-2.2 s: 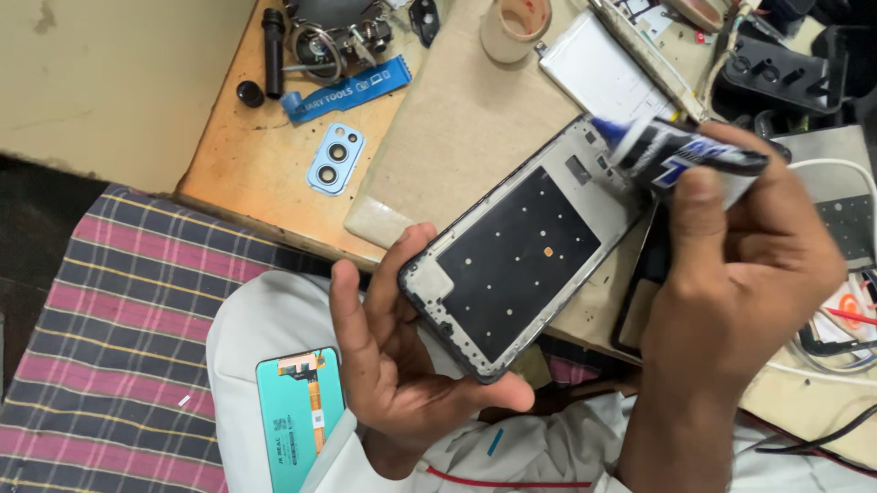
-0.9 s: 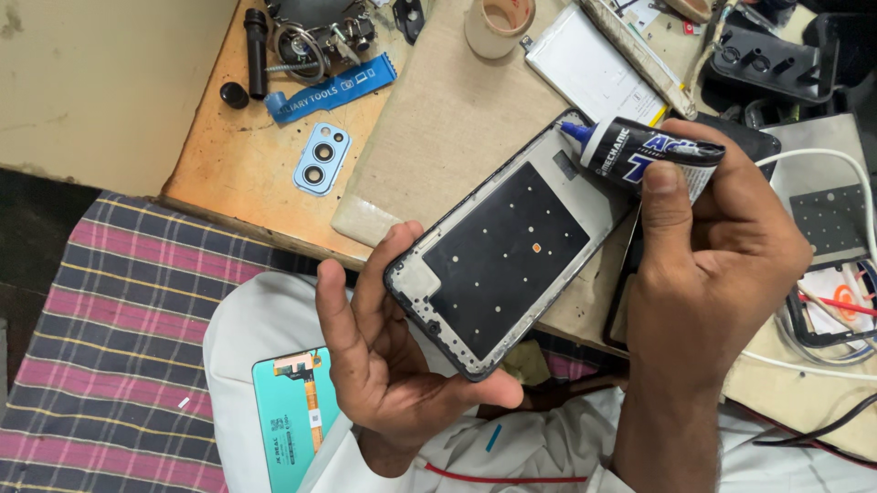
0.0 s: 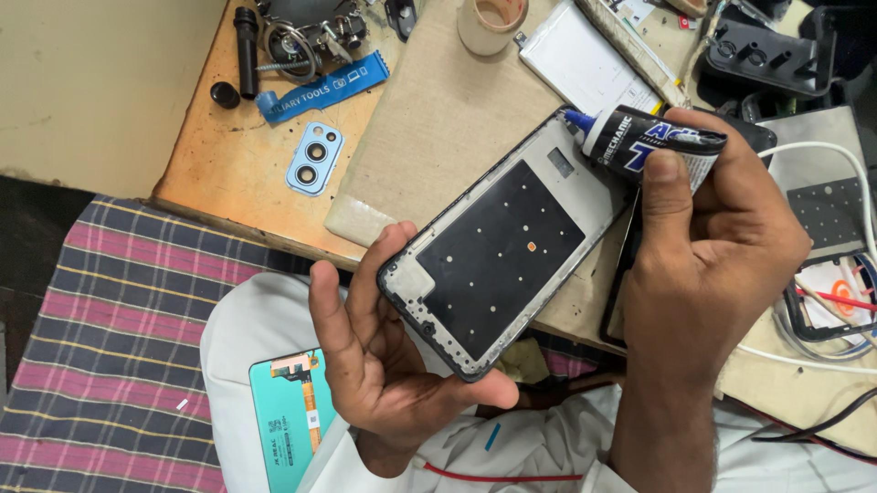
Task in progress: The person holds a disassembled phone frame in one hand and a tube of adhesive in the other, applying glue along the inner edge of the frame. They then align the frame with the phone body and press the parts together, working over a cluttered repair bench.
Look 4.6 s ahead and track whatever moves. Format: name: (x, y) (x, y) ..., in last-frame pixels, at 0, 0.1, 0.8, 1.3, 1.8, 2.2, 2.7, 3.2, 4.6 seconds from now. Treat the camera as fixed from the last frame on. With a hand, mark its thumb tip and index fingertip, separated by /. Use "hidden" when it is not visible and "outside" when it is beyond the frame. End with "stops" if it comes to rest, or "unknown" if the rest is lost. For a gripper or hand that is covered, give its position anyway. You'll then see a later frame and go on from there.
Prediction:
disassembled phone frame: (506, 244) (505, 245) (484, 233) (484, 232) (480, 229) (466, 232) (326, 137) (315, 152) (313, 154)
black adhesive tube with blue nozzle: (650, 145) (649, 146) (635, 129) (635, 133) (635, 135) (701, 130) (642, 168) (612, 183) (608, 196)
left hand: (499, 401)/(316, 265) (498, 401)/(314, 266) (476, 390)/(291, 253) (476, 390)/(291, 255) (474, 386)/(292, 250) (432, 382)/(259, 237) (98, 199)/(168, 49) (93, 217)/(153, 64) (109, 251)/(151, 79)
right hand: (660, 144)/(667, 113) (658, 144)/(665, 110) (641, 127)/(654, 90) (641, 129)/(652, 98) (643, 131)/(656, 104) (737, 150)/(721, 126) (656, 176)/(653, 137) (618, 187)/(625, 148) (614, 200)/(622, 161)

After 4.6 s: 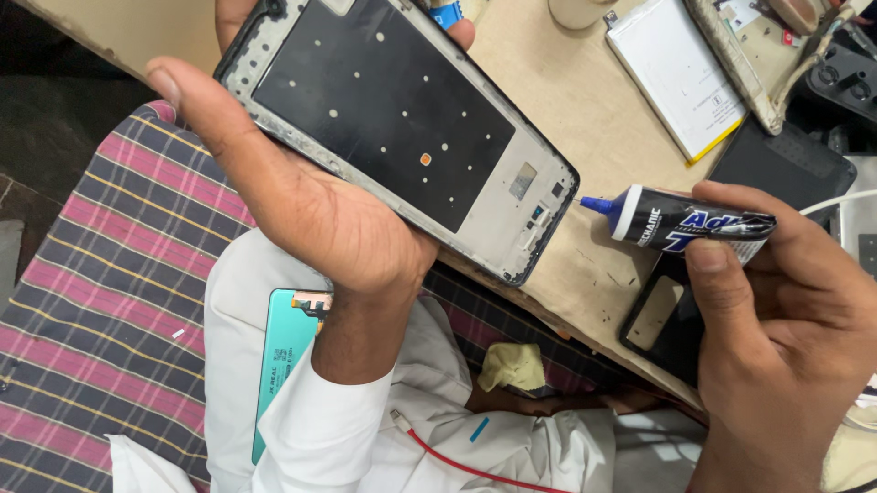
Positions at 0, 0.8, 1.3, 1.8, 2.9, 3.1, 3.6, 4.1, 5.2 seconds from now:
black adhesive tube with blue nozzle: (688, 225) (684, 230) (683, 238) (678, 247) (668, 262) (667, 263) (659, 273) (653, 280) (707, 268)
black phone back cover: (733, 253) (733, 253) (733, 253) (732, 252) (730, 242) (730, 242) (723, 244) (718, 240) (698, 251)
left hand: (185, 175)/(254, 5) (189, 192)/(254, 11) (198, 205)/(257, 16) unknown
right hand: (696, 230)/(711, 191) (693, 234)/(709, 195) (694, 242)/(706, 203) (690, 248)/(700, 209) (682, 263)/(687, 224) (685, 270)/(687, 230) (672, 272)/(673, 229) (671, 281)/(671, 240) (726, 287)/(725, 235)

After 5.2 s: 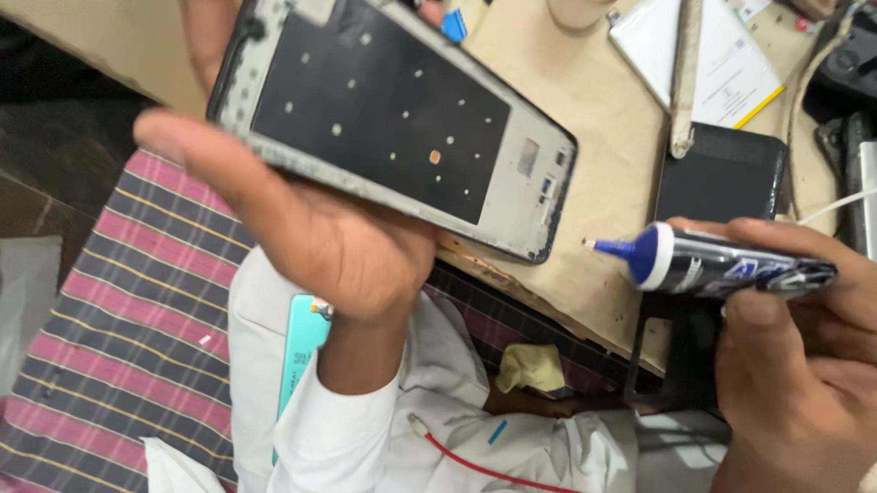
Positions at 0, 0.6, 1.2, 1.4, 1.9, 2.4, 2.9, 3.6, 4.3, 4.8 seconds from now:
disassembled phone frame: hidden (412, 262) (469, 263) (480, 267) (484, 270) stops
black adhesive tube with blue nozzle: (724, 264) (685, 296) (727, 238) (721, 238) (719, 238) (720, 240) (718, 241) (716, 242) (713, 249) (713, 255)
black phone back cover: (713, 246) (833, 178) stops
right hand: (744, 282)/(741, 230) (747, 306)/(735, 260) (741, 252)/(769, 213) (733, 252)/(761, 211) (729, 248)/(755, 208) (728, 248)/(754, 209) (730, 249)/(756, 213) (728, 243)/(747, 219) (724, 250)/(746, 224) (724, 258)/(748, 226)

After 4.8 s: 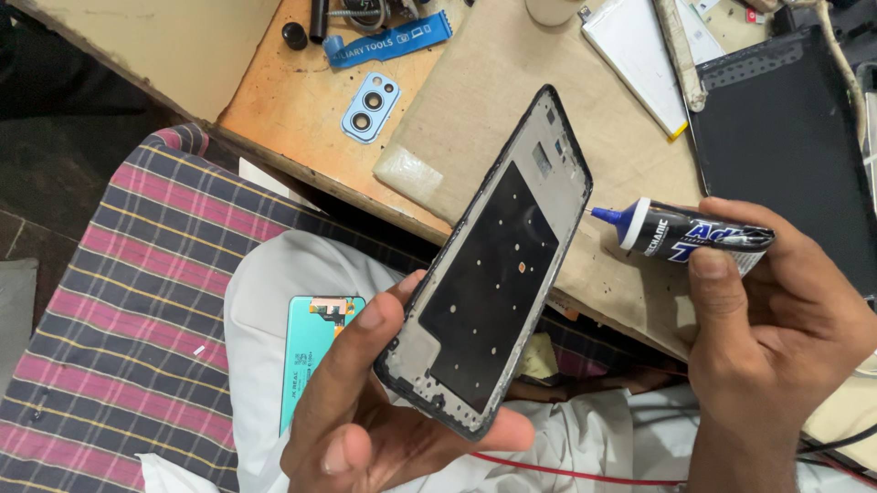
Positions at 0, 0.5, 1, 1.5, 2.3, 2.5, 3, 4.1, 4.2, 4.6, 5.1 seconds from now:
disassembled phone frame: (488, 264) (489, 266) (491, 267) (494, 267) (389, 187) (447, 282) (584, 453) outside stops
black adhesive tube with blue nozzle: (689, 237) (690, 242) (686, 250) (689, 258) (767, 243) (762, 259) (669, 379) (655, 330) (655, 338) (648, 396) (644, 368)
left hand: (350, 418)/(397, 305) (357, 425)/(397, 314) (361, 428)/(399, 313) (369, 436)/(399, 322) (203, 234)/(229, 60) (247, 222)/(353, 116) (354, 312)/(557, 185) (358, 338)/(586, 280) (358, 343)/(585, 277) (356, 356)/(589, 257) (362, 354)/(601, 238)
right hand: (699, 238)/(718, 209) (698, 241)/(716, 218) (699, 248)/(714, 225) (701, 260)/(710, 238) (806, 272)/(784, 227) (772, 281)/(789, 224) (672, 419)/(733, 354) (747, 358)/(701, 302) (740, 390)/(716, 323) (648, 447)/(715, 401) (682, 421)/(712, 352)

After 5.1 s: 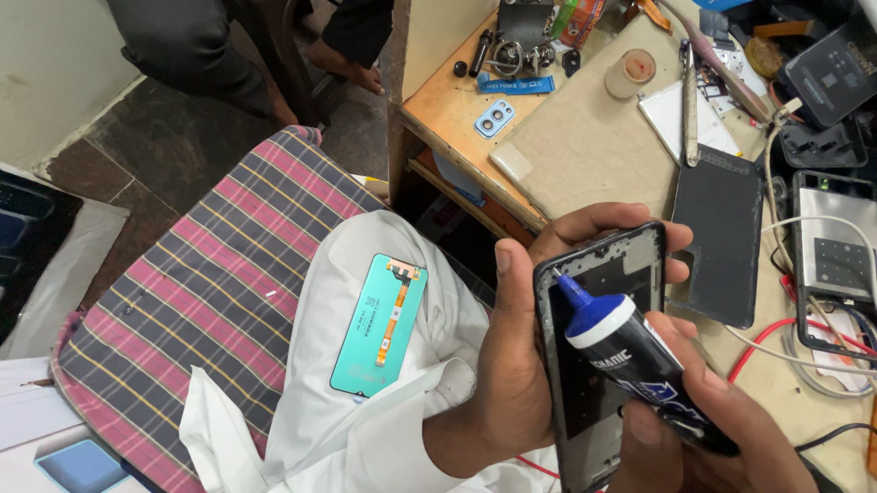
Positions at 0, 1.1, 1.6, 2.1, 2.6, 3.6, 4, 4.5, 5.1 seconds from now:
black adhesive tube with blue nozzle: (647, 367) (643, 376) (641, 386) (642, 390) (639, 396) (642, 408) (641, 414) (641, 418) (641, 425)
left hand: (495, 238)/(640, 216) (503, 239)/(644, 225) (503, 238)/(643, 229) (500, 237)/(641, 226) (501, 234)/(638, 241) (504, 239)/(637, 245) stops
right hand: (671, 412)/(702, 361) (657, 415)/(702, 369) (651, 427)/(689, 380) (673, 406)/(683, 353) (644, 433)/(685, 392) (642, 442)/(689, 414) (641, 443)/(686, 412) (636, 451)/(676, 413) (649, 440)/(676, 394)

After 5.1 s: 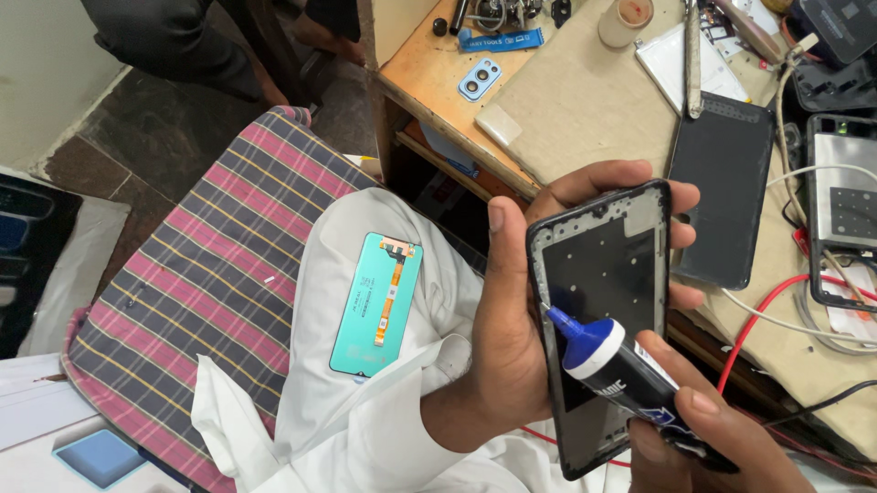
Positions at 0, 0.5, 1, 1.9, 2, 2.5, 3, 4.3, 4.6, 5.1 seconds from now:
disassembled phone frame: (603, 325) (601, 319) (600, 318) (587, 305) (586, 306) (578, 297) (580, 295) (573, 289) (573, 288) (569, 283)
black adhesive tube with blue nozzle: (644, 388) (640, 391) (639, 402) (622, 411) (622, 412) (619, 417) (618, 422) (613, 433) stops
left hand: (488, 197)/(628, 199) (485, 192)/(625, 191) (482, 189)/(623, 188) (470, 192)/(599, 192) (470, 192)/(599, 193) (463, 189)/(591, 186) (464, 185)/(593, 183) (456, 179)/(585, 171) (457, 180)/(586, 172) (451, 173)/(580, 165)
right hand: (653, 402)/(680, 355) (652, 428)/(679, 390) (652, 440)/(675, 405) (671, 419)/(621, 385) (673, 422)/(622, 387) (663, 423)/(614, 395) (669, 424)/(637, 389) (663, 436)/(631, 400) stops

